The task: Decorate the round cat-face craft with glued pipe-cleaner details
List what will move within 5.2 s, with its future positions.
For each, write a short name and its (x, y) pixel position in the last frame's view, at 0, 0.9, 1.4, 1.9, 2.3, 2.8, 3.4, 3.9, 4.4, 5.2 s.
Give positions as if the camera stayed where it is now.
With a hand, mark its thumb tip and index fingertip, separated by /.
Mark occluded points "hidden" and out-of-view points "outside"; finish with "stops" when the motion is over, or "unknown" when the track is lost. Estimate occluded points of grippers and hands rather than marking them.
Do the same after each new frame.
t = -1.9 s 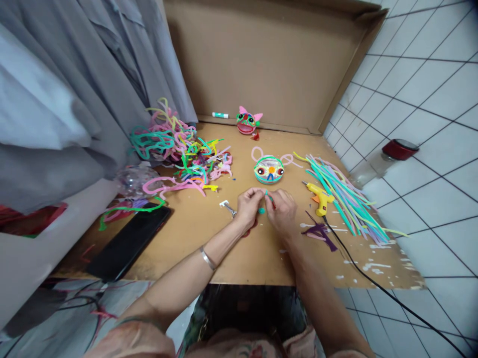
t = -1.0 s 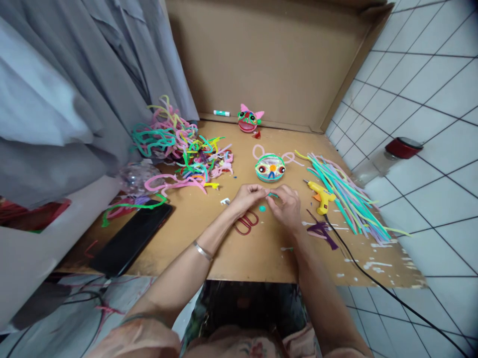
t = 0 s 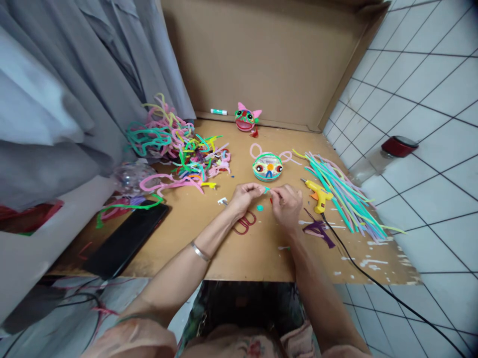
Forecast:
right hand: (272, 190)/(269, 195) (264, 194)/(268, 199) (265, 193)/(268, 196) (266, 193)/(266, 194) (270, 191)/(266, 191) (274, 192)/(271, 196) (262, 194)/(265, 199) (264, 194)/(267, 197) (268, 193)/(268, 193) (271, 190)/(270, 193)

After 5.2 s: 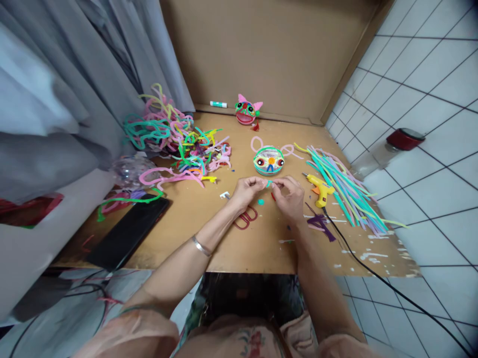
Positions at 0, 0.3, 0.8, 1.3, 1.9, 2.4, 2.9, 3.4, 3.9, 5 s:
small coiled teal pipe cleaner: (269, 184) (272, 185) (267, 184) (267, 187) (267, 187) (270, 185) (270, 184) (271, 186) (265, 180) (257, 173)
yellow hot glue gun: (321, 188) (321, 188) (321, 188) (321, 188) (321, 188) (321, 188) (321, 188) (321, 188) (321, 185) (306, 164)
left hand: (272, 182)/(265, 189) (274, 184)/(269, 190) (268, 180)/(263, 188) (269, 184)/(265, 189) (267, 184)/(260, 192) (271, 182)/(265, 191) (272, 182)/(267, 188) (274, 185)/(269, 190) (268, 178)/(263, 184) (258, 171)/(255, 176)
right hand: (273, 184)/(272, 187) (277, 184)/(276, 188) (268, 188)/(266, 189) (264, 188)/(268, 191) (265, 188)/(268, 190) (269, 187)/(268, 188) (274, 184)/(270, 185) (274, 184)/(272, 188) (313, 186)/(326, 193) (295, 176)/(303, 176)

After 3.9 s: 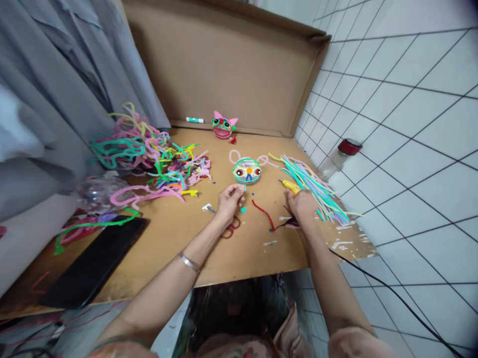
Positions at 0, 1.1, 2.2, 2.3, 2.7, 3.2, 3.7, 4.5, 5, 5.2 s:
small coiled teal pipe cleaner: (244, 188) (236, 182) (235, 182) (236, 182) (236, 183) (237, 183) (238, 183) (237, 184) (240, 187) (240, 187)
yellow hot glue gun: (294, 188) (278, 171) (265, 176) (265, 176) (266, 176) (266, 176) (267, 176) (278, 171) (290, 182) (287, 182)
left hand: (247, 186)/(243, 192) (237, 181)/(234, 186) (237, 180)/(234, 186) (237, 181)/(234, 187) (237, 181)/(234, 187) (238, 181)/(235, 188) (239, 182)/(235, 188) (239, 183)/(236, 188) (243, 185)/(239, 191) (244, 186)/(240, 191)
right hand: (288, 190)/(299, 194) (270, 182)/(277, 181) (264, 185)/(268, 182) (265, 185)/(268, 182) (266, 186)/(269, 182) (266, 185)/(269, 181) (267, 185)/(270, 183) (274, 182)/(278, 182) (285, 186)/(297, 186) (285, 181)/(292, 180)

